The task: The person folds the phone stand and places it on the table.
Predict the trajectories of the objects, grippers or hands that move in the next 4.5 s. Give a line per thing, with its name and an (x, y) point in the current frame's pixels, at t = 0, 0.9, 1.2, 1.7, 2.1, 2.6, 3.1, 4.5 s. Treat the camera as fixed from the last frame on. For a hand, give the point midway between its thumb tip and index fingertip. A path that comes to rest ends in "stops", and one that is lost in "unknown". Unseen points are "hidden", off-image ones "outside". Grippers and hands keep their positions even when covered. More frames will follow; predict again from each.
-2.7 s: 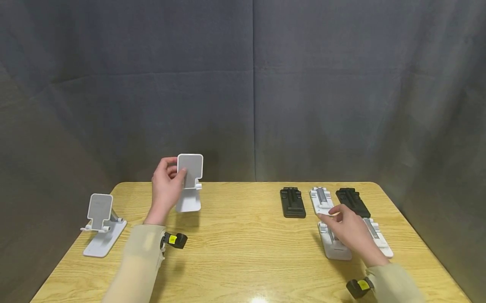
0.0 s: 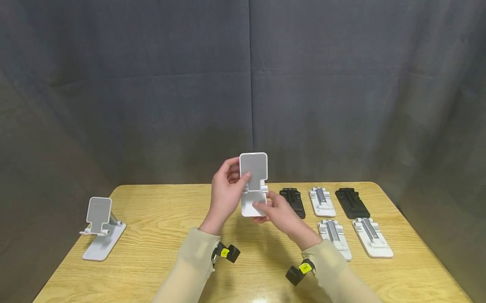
white folding phone stand: (254, 185) (254, 184) (254, 185) (248, 191) (249, 193) (249, 193) (246, 193) (253, 193)
left hand: (248, 166) (252, 171) (252, 172) (245, 174) (246, 175) (246, 176) (233, 160) (242, 175)

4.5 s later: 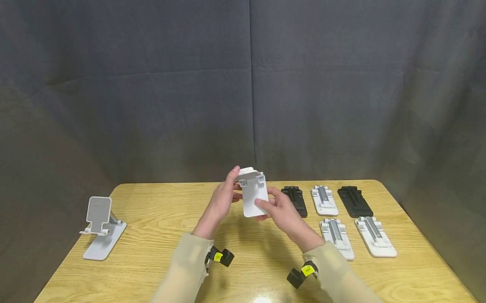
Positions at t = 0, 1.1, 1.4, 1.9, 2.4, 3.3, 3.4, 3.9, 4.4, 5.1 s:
white folding phone stand: (254, 192) (257, 192) (257, 193) (259, 194) (261, 192) (268, 195) (271, 196) (279, 201) (284, 219) (291, 233)
left hand: (243, 174) (253, 182) (253, 181) (255, 185) (257, 188) (243, 188) (238, 185) (209, 177) (166, 176) (94, 186)
right hand: (257, 193) (265, 182) (263, 184) (263, 188) (261, 191) (268, 197) (271, 197) (278, 201) (283, 217) (290, 232)

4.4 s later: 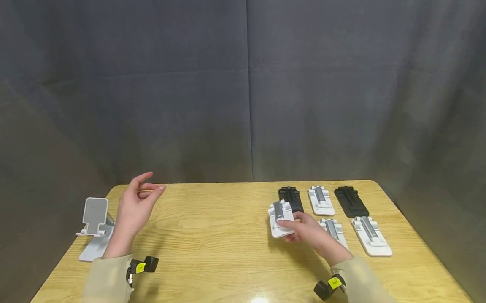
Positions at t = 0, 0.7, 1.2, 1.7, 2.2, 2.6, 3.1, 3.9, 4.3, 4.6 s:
white folding phone stand: (282, 219) (289, 233) (289, 237) stops
white folding phone stand: (96, 229) (96, 229) (101, 229) (102, 229) (106, 229) (109, 228) (117, 222) (145, 200) (167, 195) (186, 188)
left hand: (163, 177) (90, 187) (94, 201) (98, 204) (105, 205) (109, 203) (116, 197) (145, 175) (167, 169) (186, 163)
right hand: (280, 217) (287, 232) (289, 234) (291, 235) (291, 235) (293, 233) (292, 231) (287, 215) (279, 210) (272, 206)

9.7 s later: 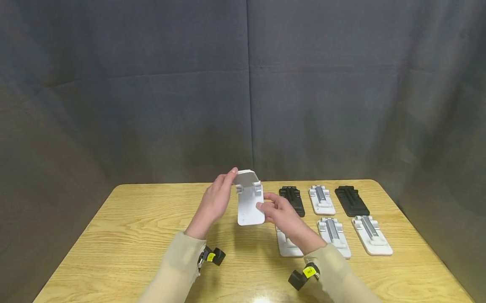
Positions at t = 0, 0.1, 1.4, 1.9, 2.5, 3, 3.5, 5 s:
white folding phone stand: (249, 197) (249, 197) (256, 191) (256, 191) (253, 193) (251, 197) (251, 208) (250, 240)
left hand: (236, 171) (236, 173) (250, 184) (251, 185) (246, 193) (248, 199) (247, 211) (246, 246)
right hand: (257, 198) (258, 197) (265, 180) (261, 186) (258, 193) (258, 196) (259, 195) (271, 167)

